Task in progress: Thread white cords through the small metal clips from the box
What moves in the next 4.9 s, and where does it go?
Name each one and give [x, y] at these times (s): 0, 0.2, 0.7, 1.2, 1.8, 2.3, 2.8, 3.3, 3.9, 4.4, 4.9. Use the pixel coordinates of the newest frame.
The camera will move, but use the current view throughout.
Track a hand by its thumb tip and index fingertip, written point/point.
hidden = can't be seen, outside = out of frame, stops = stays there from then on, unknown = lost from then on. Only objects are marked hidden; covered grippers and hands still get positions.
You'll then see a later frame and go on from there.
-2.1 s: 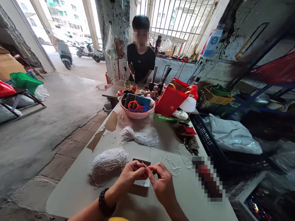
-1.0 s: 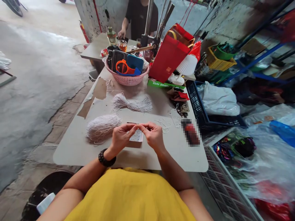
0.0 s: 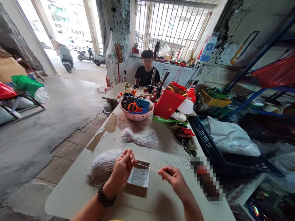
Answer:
white cord: [148, 167] [157, 172] [151, 175] [147, 161] [143, 161] [145, 162] [144, 168] [145, 170] [145, 176] [145, 173] [145, 174]
left hand: [133, 151]/[130, 155] [137, 154]/[134, 158] [145, 161]/[143, 164] [142, 159]/[142, 160] [142, 160]/[143, 160] [142, 160]/[140, 161] [146, 167]/[142, 172] [149, 170]/[145, 174] [147, 176]/[141, 182] [148, 174]/[145, 179] [147, 172]/[145, 177]
right hand: [159, 170]/[159, 176] [182, 172]/[182, 178] [155, 165]/[155, 158] [150, 156]/[149, 155] [142, 163]/[141, 165] [143, 163]/[142, 160] [143, 164]/[143, 168] [148, 167]/[145, 167] [146, 177]/[144, 181] [149, 175]/[142, 172] [150, 177]/[141, 172]

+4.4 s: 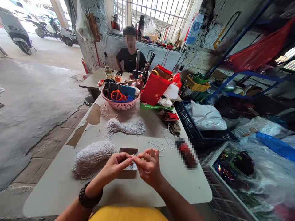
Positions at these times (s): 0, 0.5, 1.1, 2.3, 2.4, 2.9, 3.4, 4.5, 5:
white cord: [132, 158] [133, 158] [133, 154] [135, 150] [135, 150] [135, 152] [136, 155] [124, 146] [128, 147]
left hand: [135, 158]/[133, 163] [135, 156]/[134, 161] [134, 151]/[134, 156] [133, 150]/[133, 151] [133, 150]/[134, 151] [135, 152]/[135, 156] [137, 157]/[135, 161] [126, 143]/[124, 149] [128, 146]/[129, 147]
right hand: [137, 159]/[130, 157] [138, 160]/[130, 157] [137, 155]/[130, 153] [137, 149]/[136, 151] [137, 149]/[136, 151] [136, 152]/[134, 154] [137, 156]/[135, 157] [126, 146]/[120, 144] [129, 147]/[126, 146]

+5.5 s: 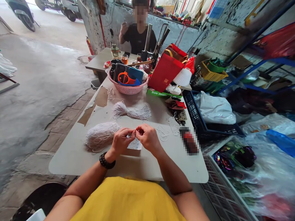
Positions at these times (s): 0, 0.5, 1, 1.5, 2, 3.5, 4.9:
white cord: [135, 132] [139, 130] [140, 131] [139, 130] [140, 131] [137, 133] [134, 158]
left hand: [134, 132]/[136, 134] [137, 129]/[139, 131] [139, 130]/[136, 133] [139, 130]/[136, 133] [138, 130]/[135, 133] [137, 132]/[134, 135] [131, 155]/[129, 163]
right hand: [137, 131]/[135, 132] [137, 129]/[139, 130] [140, 130]/[142, 130] [140, 131]/[139, 128] [141, 130]/[139, 131] [140, 131]/[137, 133] [136, 161]/[138, 164]

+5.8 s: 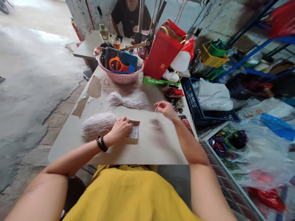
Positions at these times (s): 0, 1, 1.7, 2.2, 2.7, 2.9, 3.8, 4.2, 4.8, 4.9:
white cord: [156, 113] [144, 124] [134, 122] [135, 121] [138, 125] [147, 126] [137, 122] [135, 121] stops
left hand: [130, 128]/[131, 128] [136, 124]/[134, 127] [135, 123]/[134, 125] [135, 120]/[137, 122] [119, 111]/[117, 116] [128, 116]/[126, 119] [133, 120]/[135, 121] [133, 121]/[134, 120] stops
right hand: [157, 109]/[156, 109] [144, 121]/[147, 123] [134, 121]/[134, 123] [134, 122]/[134, 124] [149, 128]/[150, 131] [169, 125]/[169, 130] [137, 121]/[137, 121] [135, 122]/[135, 124] [134, 124]/[133, 125] [134, 124]/[133, 125]

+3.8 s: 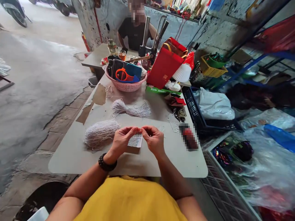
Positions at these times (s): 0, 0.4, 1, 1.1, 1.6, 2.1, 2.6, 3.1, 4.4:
white cord: [141, 130] [139, 129] [138, 131] [137, 131] [138, 133] [138, 140] [141, 135] [139, 137] [138, 135]
left hand: [137, 128]/[138, 129] [137, 129]/[137, 129] [137, 130]/[136, 130] [137, 130]/[136, 130] [140, 134]/[137, 136] [140, 136]/[137, 140] [143, 135]/[140, 137] [141, 137]/[138, 141] [140, 132]/[140, 136]
right hand: [141, 129]/[141, 129] [139, 131]/[139, 132] [138, 132]/[137, 134] [137, 133]/[136, 133] [139, 135]/[132, 131] [140, 137]/[134, 138] [142, 136]/[137, 134] [141, 138]/[140, 141] [140, 138]/[136, 136]

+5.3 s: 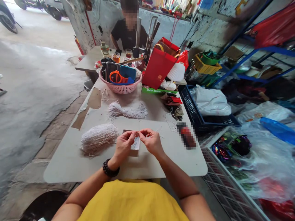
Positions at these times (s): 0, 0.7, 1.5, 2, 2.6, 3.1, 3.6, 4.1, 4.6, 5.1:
left hand: [137, 132]/[138, 133] [136, 133]/[136, 134] [139, 138]/[138, 140] [136, 132]/[137, 134] [137, 131]/[136, 135] [136, 133]/[135, 135] [136, 131]/[136, 135] [136, 130]/[136, 134] [136, 131]/[135, 134] [135, 132]/[133, 135]
right hand: [139, 133]/[138, 135] [139, 132]/[138, 134] [138, 135]/[138, 137] [136, 132]/[134, 132] [137, 132]/[135, 133] [136, 133]/[134, 133] [138, 131]/[135, 133] [138, 130]/[137, 131] [138, 132]/[135, 126] [139, 132]/[136, 133]

